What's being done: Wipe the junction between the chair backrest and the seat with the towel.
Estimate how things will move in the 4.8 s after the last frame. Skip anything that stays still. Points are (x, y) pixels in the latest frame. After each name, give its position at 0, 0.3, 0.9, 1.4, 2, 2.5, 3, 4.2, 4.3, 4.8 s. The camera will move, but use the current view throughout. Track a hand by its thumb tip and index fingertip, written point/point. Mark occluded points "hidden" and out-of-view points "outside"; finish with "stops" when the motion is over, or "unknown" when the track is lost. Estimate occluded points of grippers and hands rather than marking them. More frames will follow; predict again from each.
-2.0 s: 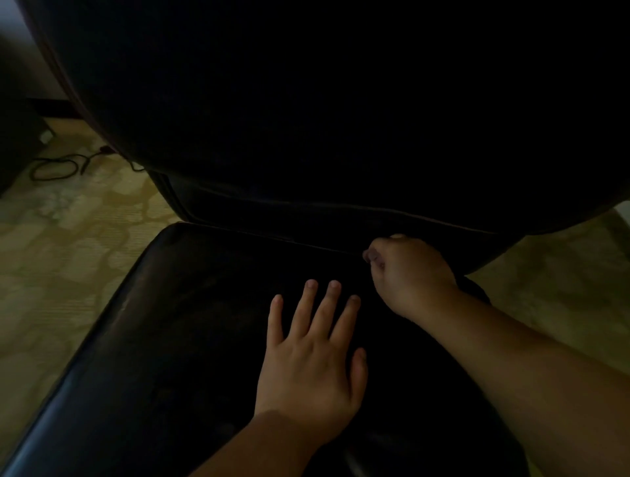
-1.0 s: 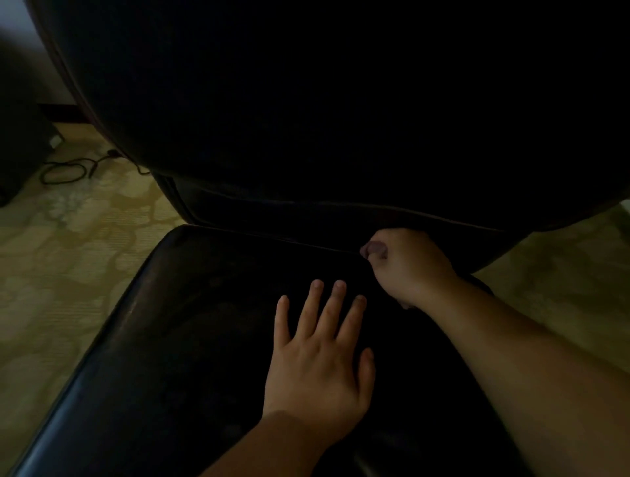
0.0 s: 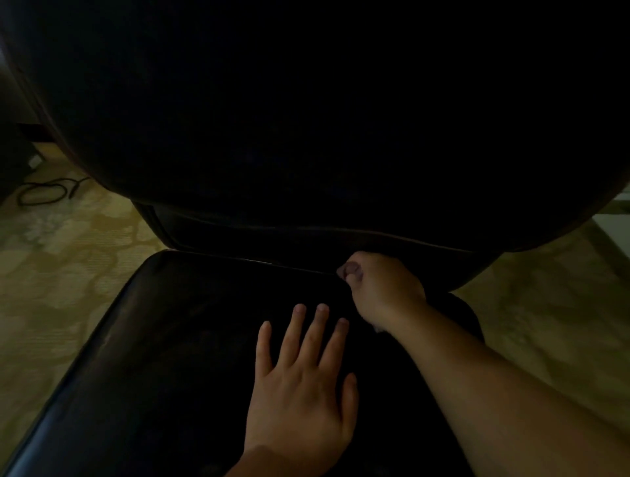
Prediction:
small purple towel: (350, 270) (344, 270) (339, 269) (342, 271) (397, 302) (336, 280) (334, 270) (321, 268) (325, 272) (325, 273)
black leather swivel chair: (300, 246) (302, 248) (301, 247) (303, 248) (313, 248) (313, 245) (310, 246) (311, 240) stops
right hand: (348, 267)/(336, 279) (347, 273)/(336, 277) (342, 270)/(328, 274) (339, 269)/(324, 274) (391, 308)/(392, 291) (330, 282)/(331, 271) (345, 270)/(341, 259) (319, 260)/(308, 261) (322, 261)/(308, 268) (321, 264)/(307, 269)

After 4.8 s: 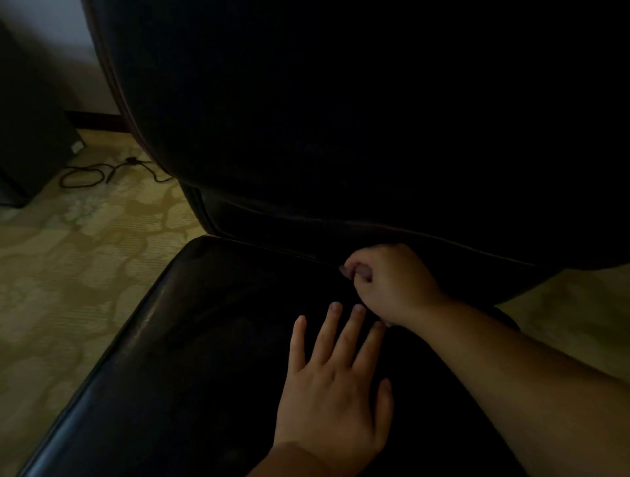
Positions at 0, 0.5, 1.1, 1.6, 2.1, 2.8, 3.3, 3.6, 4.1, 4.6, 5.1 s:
small purple towel: (360, 271) (352, 265) (354, 267) (354, 266) (344, 266) (345, 269) (316, 262) (309, 263) (306, 260) stops
black leather swivel chair: (349, 236) (350, 235) (349, 235) (346, 235) (330, 231) (316, 232) (317, 228) (313, 227) (313, 222) (308, 217) (308, 221)
left hand: (384, 385)/(374, 328) (384, 383)/(371, 330) (386, 383)/(373, 328) (361, 341)/(371, 312) (301, 342)/(308, 283) (290, 350)/(290, 297) (289, 349)/(291, 297) (290, 349)/(290, 298) (290, 351)/(290, 302) (290, 342)/(292, 286) (290, 350)/(289, 307)
right hand: (357, 263)/(342, 266) (350, 258)/(334, 258) (350, 261)/(334, 260) (351, 263)/(340, 254) (338, 265)/(324, 260) (346, 278)/(340, 269) (321, 255)/(313, 246) (309, 255)/(299, 258) (305, 249)/(297, 255) (304, 258)/(291, 264) (299, 254)/(288, 259)

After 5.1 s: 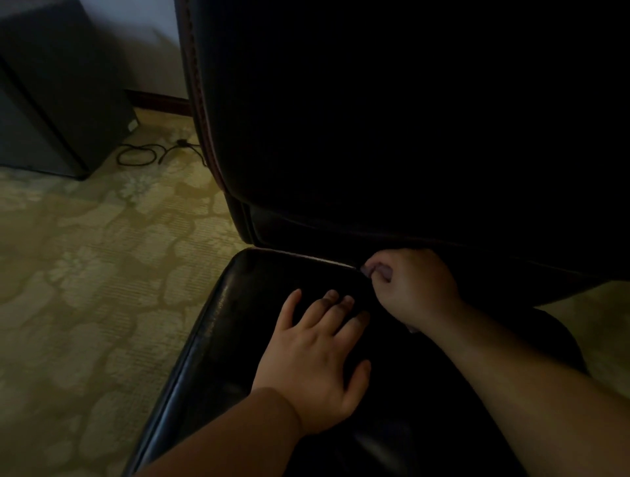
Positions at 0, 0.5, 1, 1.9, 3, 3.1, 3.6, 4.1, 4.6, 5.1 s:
small purple towel: (380, 271) (376, 275) (372, 269) (361, 271) (349, 270) (349, 271) (345, 267) (344, 269) (339, 265) (342, 270)
left hand: (369, 364)/(363, 318) (366, 363)/(360, 316) (367, 360)/(363, 305) (366, 363)/(352, 313) stops
right hand: (375, 266)/(362, 270) (372, 270)/(359, 272) (371, 261)/(357, 265) (363, 268)/(350, 265) (354, 269)/(342, 264) (354, 269)/(341, 264) (348, 266)/(338, 259) (344, 262)/(333, 261) (337, 258)/(327, 257) (340, 261)/(325, 262)

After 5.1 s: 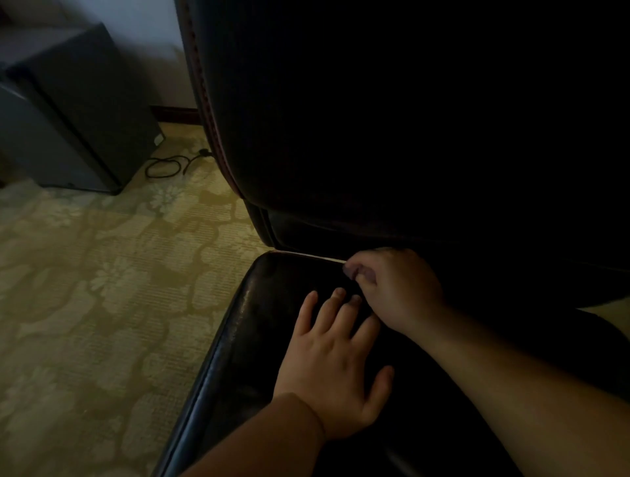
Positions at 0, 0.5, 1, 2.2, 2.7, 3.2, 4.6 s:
small purple towel: (361, 272) (359, 271) (363, 272) (342, 268) (330, 262) (332, 263) (377, 274)
black leather swivel chair: (413, 235) (417, 237) (422, 238) (411, 239) (408, 234) (408, 232) (427, 238)
left hand: (392, 369)/(375, 322) (393, 367)/(379, 317) (349, 332)/(343, 271) (343, 332)/(334, 298) (343, 332)/(331, 302) (345, 333)/(333, 298) (347, 331)/(337, 296)
right hand: (359, 264)/(342, 265) (356, 267)/(341, 266) (357, 269)/(341, 267) (343, 258)/(330, 260) (333, 255)/(324, 250) (328, 253)/(317, 253) (379, 276)/(371, 270)

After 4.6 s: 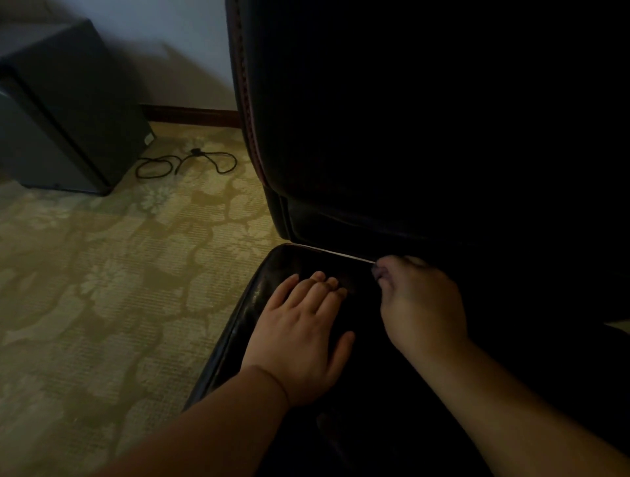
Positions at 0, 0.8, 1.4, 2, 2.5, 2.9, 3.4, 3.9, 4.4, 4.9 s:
small purple towel: (380, 273) (313, 262) (306, 263) (297, 258) (301, 258) (295, 253) (281, 259) (274, 256) (311, 261) (325, 261)
black leather swivel chair: (431, 236) (404, 228) (400, 225) (401, 224) (400, 225) (395, 223) (391, 223) (396, 227) (410, 221) (426, 230)
left hand: (352, 332)/(340, 296) (339, 335)/(312, 283) (340, 333)/(308, 301) (338, 332)/(303, 302) (313, 318)/(317, 291) (300, 319)/(295, 286) (299, 320)/(281, 296) (298, 316)/(282, 292) stops
right hand: (382, 275)/(374, 270) (313, 251)/(305, 249) (300, 257)/(293, 256) (288, 254)/(285, 256) (290, 256)/(282, 256) (288, 243)/(284, 247) (275, 252)/(270, 253) (274, 252)/(268, 251) (317, 264)/(304, 253) (332, 263)/(321, 254)

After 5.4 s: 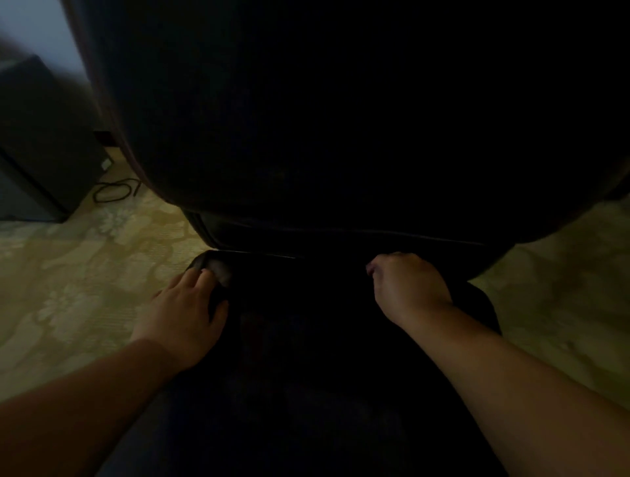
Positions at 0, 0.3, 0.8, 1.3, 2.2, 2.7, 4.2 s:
small purple towel: (371, 268) (440, 280) (521, 376) outside outside outside hidden
black leather swivel chair: (333, 246) (346, 246) (354, 259) (356, 298) (498, 393) (542, 474) outside
left hand: (229, 299)/(217, 280) (272, 333)/(262, 299) outside/(393, 402) outside outside outside outside
right hand: (381, 272)/(367, 266) (451, 285)/(435, 283) (508, 373)/(493, 352) outside outside outside unknown

